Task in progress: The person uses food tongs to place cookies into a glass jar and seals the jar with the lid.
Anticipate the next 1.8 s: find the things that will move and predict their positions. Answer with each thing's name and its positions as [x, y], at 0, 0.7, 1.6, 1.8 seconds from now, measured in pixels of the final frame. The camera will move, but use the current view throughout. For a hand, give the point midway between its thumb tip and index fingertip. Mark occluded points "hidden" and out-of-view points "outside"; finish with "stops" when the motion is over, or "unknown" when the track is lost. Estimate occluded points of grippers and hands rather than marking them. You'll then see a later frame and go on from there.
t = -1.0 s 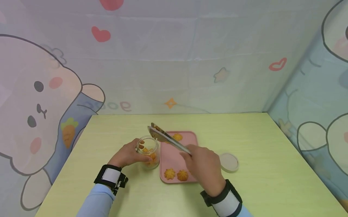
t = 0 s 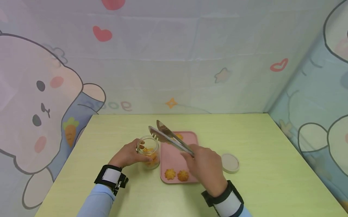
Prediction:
metal food tongs: [175, 140] [180, 140] [189, 147] hidden
right hand: [188, 150] [193, 149] [200, 156] unknown

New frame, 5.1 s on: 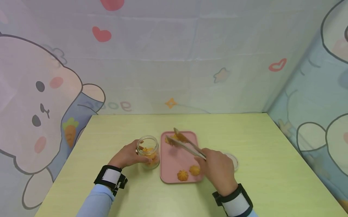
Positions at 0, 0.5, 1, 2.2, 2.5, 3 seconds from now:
metal food tongs: [190, 146] [182, 141] [170, 142] [171, 145] [173, 145] [178, 145]
golden swirl cookie: [175, 139] [165, 132] [152, 133] hidden hidden hidden
right hand: [200, 154] [195, 149] [185, 151] [185, 154] [187, 154] [190, 154]

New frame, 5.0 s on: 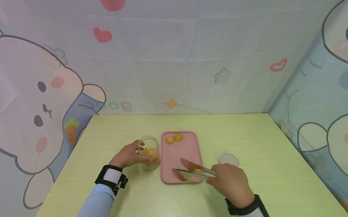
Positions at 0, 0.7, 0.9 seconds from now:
metal food tongs: [198, 171] [192, 164] [192, 164]
golden swirl cookie: [183, 176] [181, 160] [182, 159]
right hand: [212, 175] [203, 169] [203, 170]

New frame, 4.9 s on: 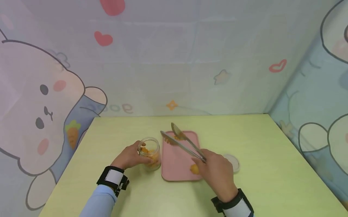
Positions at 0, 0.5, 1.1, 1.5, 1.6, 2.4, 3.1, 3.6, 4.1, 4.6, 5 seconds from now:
metal food tongs: [188, 145] [200, 156] [207, 164] [209, 170] [210, 172] [201, 171] [201, 171] [199, 167] [199, 161] [194, 151] [186, 145]
golden swirl cookie: [195, 169] [195, 169] [195, 169] [195, 169] [195, 169] [190, 164] [187, 162] [187, 160] [186, 153] [180, 142] [170, 137]
right hand: [198, 155] [207, 163] [215, 171] [219, 178] [221, 181] [211, 178] [211, 178] [209, 174] [210, 169] [206, 159] [200, 153]

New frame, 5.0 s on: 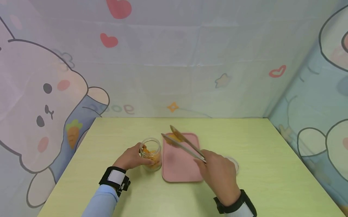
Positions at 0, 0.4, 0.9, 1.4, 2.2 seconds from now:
metal food tongs: [187, 146] [174, 143] [166, 147] [174, 144] [187, 139]
golden swirl cookie: [171, 137] [157, 134] hidden hidden hidden
right hand: [200, 155] [189, 151] [182, 153] [188, 152] [198, 146]

